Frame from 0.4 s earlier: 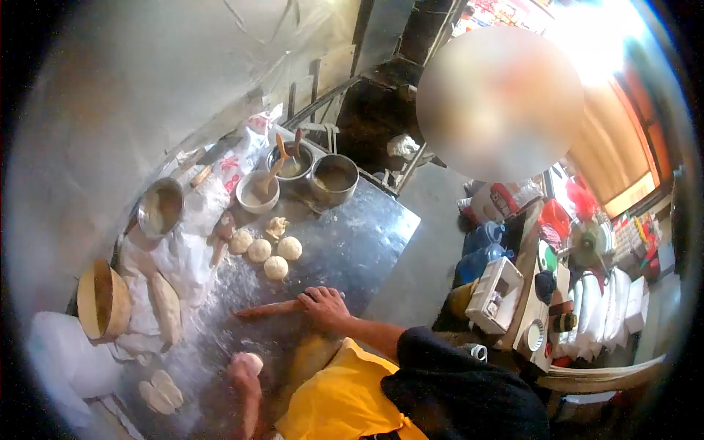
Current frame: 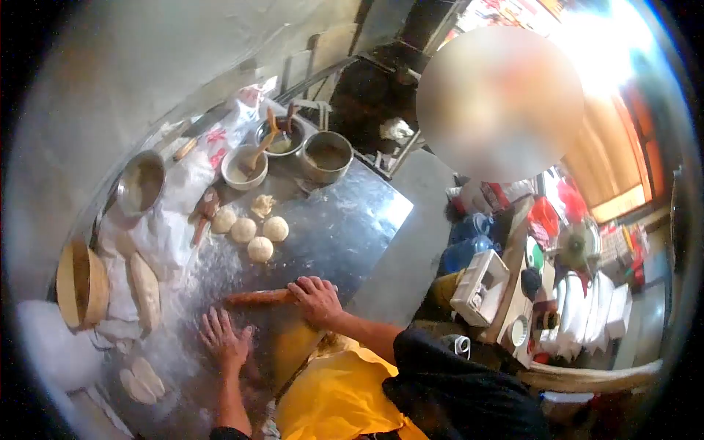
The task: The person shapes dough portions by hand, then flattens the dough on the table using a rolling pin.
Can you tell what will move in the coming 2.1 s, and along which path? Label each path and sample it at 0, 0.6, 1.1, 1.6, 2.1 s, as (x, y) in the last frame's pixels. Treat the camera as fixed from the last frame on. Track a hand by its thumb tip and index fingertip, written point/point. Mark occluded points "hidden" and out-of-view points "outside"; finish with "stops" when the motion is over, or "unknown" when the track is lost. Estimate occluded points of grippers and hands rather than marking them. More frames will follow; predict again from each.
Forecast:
wooden rolling pin: (280, 296) (269, 299) (235, 349) (244, 352) (232, 350)
left hand: (245, 328)/(220, 310) (240, 328)/(213, 316) (215, 341)/(189, 326) (218, 350)/(214, 352) (213, 348)/(194, 334)
right hand: (303, 303)/(293, 286) (301, 304)/(291, 289) (255, 347)/(242, 317) (267, 342)/(250, 332) (244, 347)/(233, 317)

